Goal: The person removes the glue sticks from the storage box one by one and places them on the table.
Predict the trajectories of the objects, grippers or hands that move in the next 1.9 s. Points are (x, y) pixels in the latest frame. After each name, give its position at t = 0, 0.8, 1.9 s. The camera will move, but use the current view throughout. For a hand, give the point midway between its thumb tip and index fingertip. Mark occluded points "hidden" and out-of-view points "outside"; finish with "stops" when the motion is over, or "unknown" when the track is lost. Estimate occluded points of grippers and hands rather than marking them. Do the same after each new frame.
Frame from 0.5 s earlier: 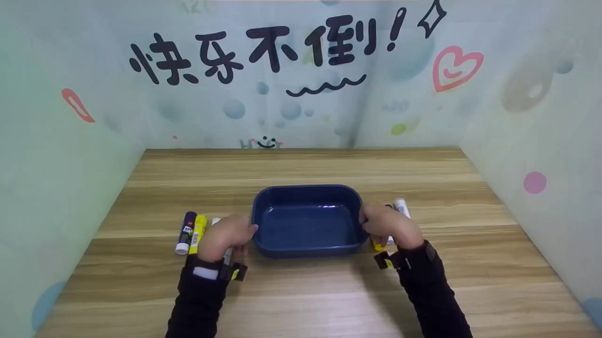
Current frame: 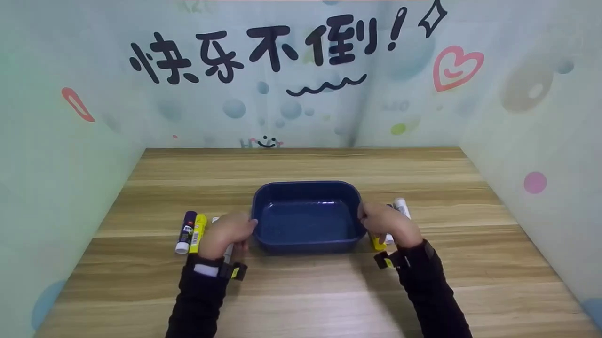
dark blue storage box: (307, 217) (305, 199) (304, 193)
left hand: (252, 221) (253, 200) (252, 194)
right hand: (360, 215) (354, 194) (352, 184)

